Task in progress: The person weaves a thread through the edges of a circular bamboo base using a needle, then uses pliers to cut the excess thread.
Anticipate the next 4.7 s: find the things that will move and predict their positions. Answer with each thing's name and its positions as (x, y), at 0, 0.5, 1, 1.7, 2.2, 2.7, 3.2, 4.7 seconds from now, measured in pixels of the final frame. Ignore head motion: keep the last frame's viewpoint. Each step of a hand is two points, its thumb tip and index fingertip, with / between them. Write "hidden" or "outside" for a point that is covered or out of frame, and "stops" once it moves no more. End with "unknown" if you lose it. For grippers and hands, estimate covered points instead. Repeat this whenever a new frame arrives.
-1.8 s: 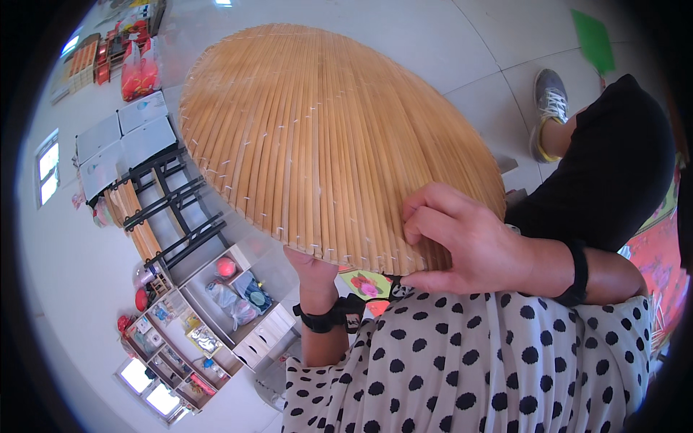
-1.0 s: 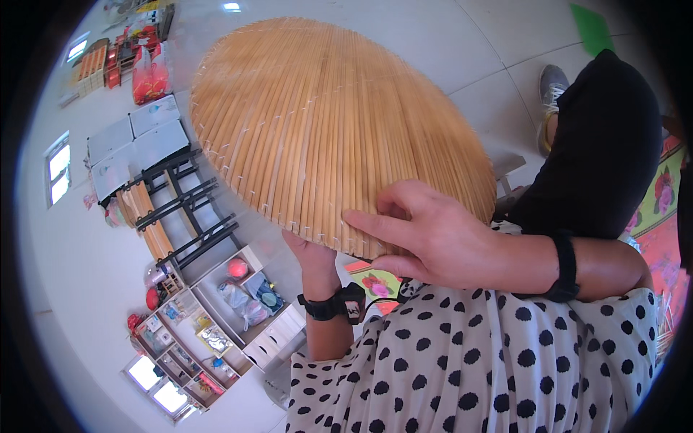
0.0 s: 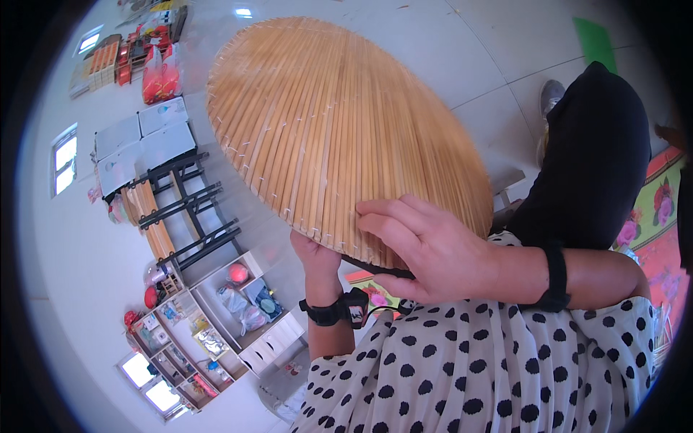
round woven bamboo base: (344, 143) (338, 139) (334, 138) (341, 142) (344, 141) (346, 137) (344, 116) (339, 123)
left hand: (341, 218)/(325, 199) (353, 225)/(332, 199) (357, 230)/(335, 203) (344, 222)/(327, 200) (342, 220)/(326, 200) (347, 217)/(342, 201) (377, 188)/(378, 175) (353, 216)/(353, 208)
right hand: (384, 278)/(365, 226) (387, 275)/(357, 214) (393, 276)/(358, 217) (399, 263)/(367, 219) (398, 262)/(368, 218) (397, 277)/(388, 228) (415, 250)/(415, 192) (402, 257)/(378, 193)

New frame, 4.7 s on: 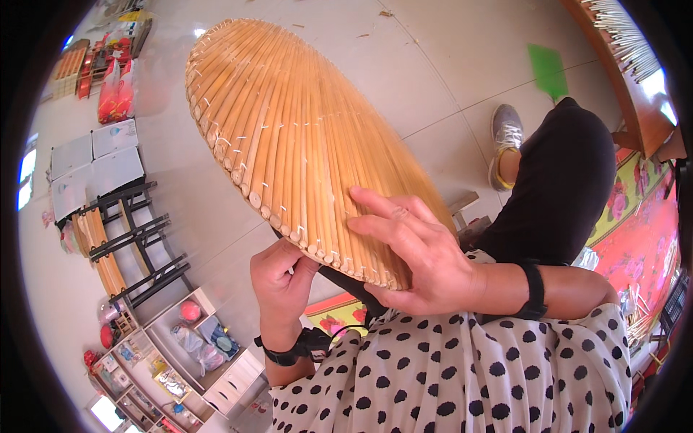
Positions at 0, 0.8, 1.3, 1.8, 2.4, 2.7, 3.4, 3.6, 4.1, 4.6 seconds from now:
round woven bamboo base: (309, 152) (299, 160) (302, 160) (305, 157) (348, 131) (354, 108) (359, 100) (364, 100) (369, 100) (395, 90)
needle with white thread: hidden hidden hidden hidden (382, 202) (391, 196) (385, 198) (395, 199) (390, 198) (388, 185)
left hand: (319, 249)/(318, 240) (306, 256)/(305, 242) (308, 254)/(303, 237) (312, 248)/(299, 222) (373, 212)/(374, 199) (378, 205)/(384, 192) (375, 208)/(378, 205) (382, 207)/(383, 205) (379, 205)/(381, 202) (377, 214)/(375, 212)
right hand: (376, 287)/(353, 224) (371, 300)/(338, 244) (371, 300)/(338, 243) (376, 300)/(345, 236) (413, 269)/(404, 168) (416, 209)/(431, 156) (420, 193)/(445, 170) (420, 197)/(446, 173) (420, 192)/(444, 154) (446, 172)/(476, 140)

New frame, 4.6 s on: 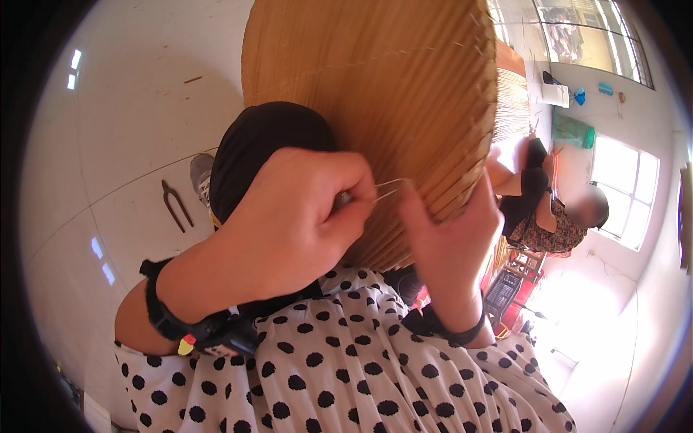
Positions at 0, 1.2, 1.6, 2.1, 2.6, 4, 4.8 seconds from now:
round woven bamboo base: (379, 92) (378, 90) (372, 90) (335, 80) (264, 144) (198, 143) (202, 141)
needle with white thread: (388, 188) (398, 179) (390, 185) (327, 200) hidden hidden hidden
left hand: (360, 218)/(357, 216) (372, 197)/(374, 193) (364, 203)/(365, 199) (302, 220)/(313, 210) (206, 276)/(206, 260) (178, 307)/(156, 264) (181, 306)/(147, 260)
right hand: (404, 185)/(440, 167) (405, 180)/(442, 159) (399, 183)/(435, 173) (341, 238)/(374, 179) (317, 270)/(305, 227) (294, 284)/(269, 210) (306, 321)/(263, 215)

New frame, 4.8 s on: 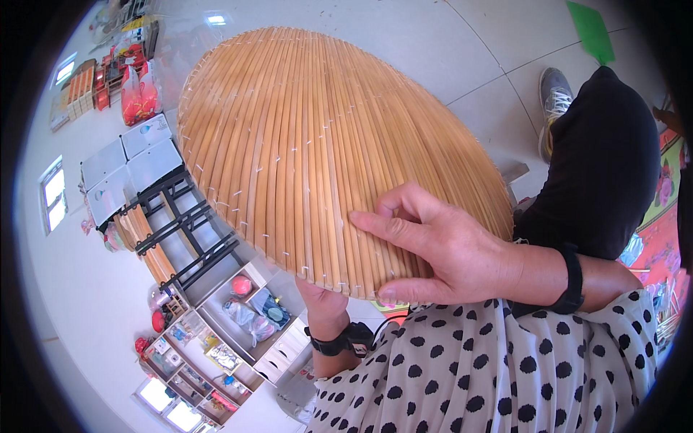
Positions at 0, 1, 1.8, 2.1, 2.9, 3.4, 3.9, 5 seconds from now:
round woven bamboo base: (336, 162) (333, 170) (181, 209) (192, 237) (224, 292) (217, 287) (250, 291) (408, 100)
left hand: (348, 264)/(328, 234) (291, 242)/(270, 198) (313, 320)/(242, 273) (313, 326)/(242, 277) (284, 351)/(215, 302) (284, 353)/(218, 309) (285, 361)/(216, 314) (375, 174)/(352, 98)
right hand: (385, 293)/(362, 216) (395, 304)/(359, 228) (429, 307)/(359, 334) (430, 325)/(372, 349) (410, 336)/(367, 360) (413, 311)/(350, 343) (409, 315)/(349, 335) (480, 232)/(468, 139)

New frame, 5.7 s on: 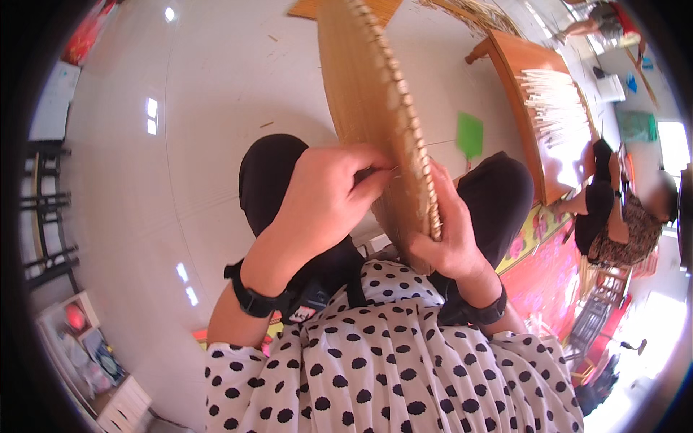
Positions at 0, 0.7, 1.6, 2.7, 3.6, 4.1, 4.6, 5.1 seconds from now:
round woven bamboo base: (381, 119) (306, 152) (306, 146) (315, 143) stops
left hand: (385, 177)/(386, 168) (296, 233)/(297, 220) (264, 255)/(259, 244) (267, 235)/(266, 228) (267, 232)/(269, 225) (267, 239)/(266, 234) (264, 232)/(269, 231) (266, 230)/(271, 224)
right hand: (414, 234)/(411, 155) (349, 284)/(336, 193) (338, 289)/(334, 187) (333, 285)/(334, 179) (338, 282)/(337, 180) stops

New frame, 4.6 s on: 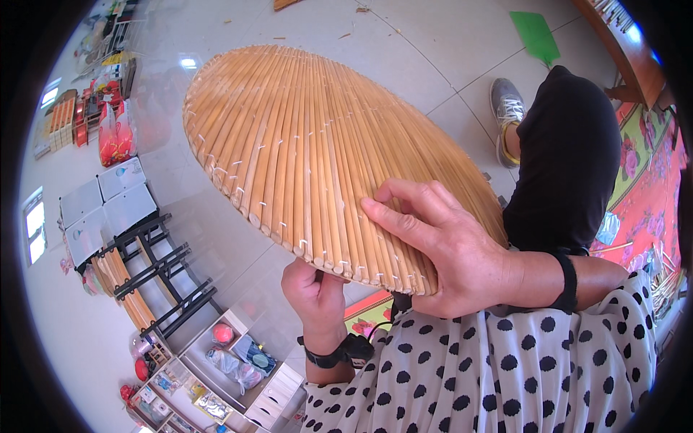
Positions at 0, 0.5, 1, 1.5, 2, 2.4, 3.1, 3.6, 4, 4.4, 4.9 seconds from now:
round woven bamboo base: (334, 168) (334, 166) (336, 166) (361, 146) (367, 130) (348, 154) (362, 140) (353, 104) (423, 6) (426, 33) (422, 36)
left hand: (336, 253)/(341, 251) (338, 251)/(341, 244) (342, 247)/(342, 238) (339, 222)/(333, 200) (364, 181)/(355, 157) (350, 210)/(337, 180) (237, 152)/(190, 93) (309, 73)/(286, 69) (485, 85)/(453, 72) (209, 231)/(197, 222) (378, 200)/(366, 200)
right hand: (410, 291)/(366, 200) (410, 290)/(367, 199) (411, 291)/(368, 200) (388, 265)/(359, 191) (382, 254)/(349, 186) (396, 253)/(366, 190) (473, 187)/(406, 127) (499, 9)/outside outside outside outside

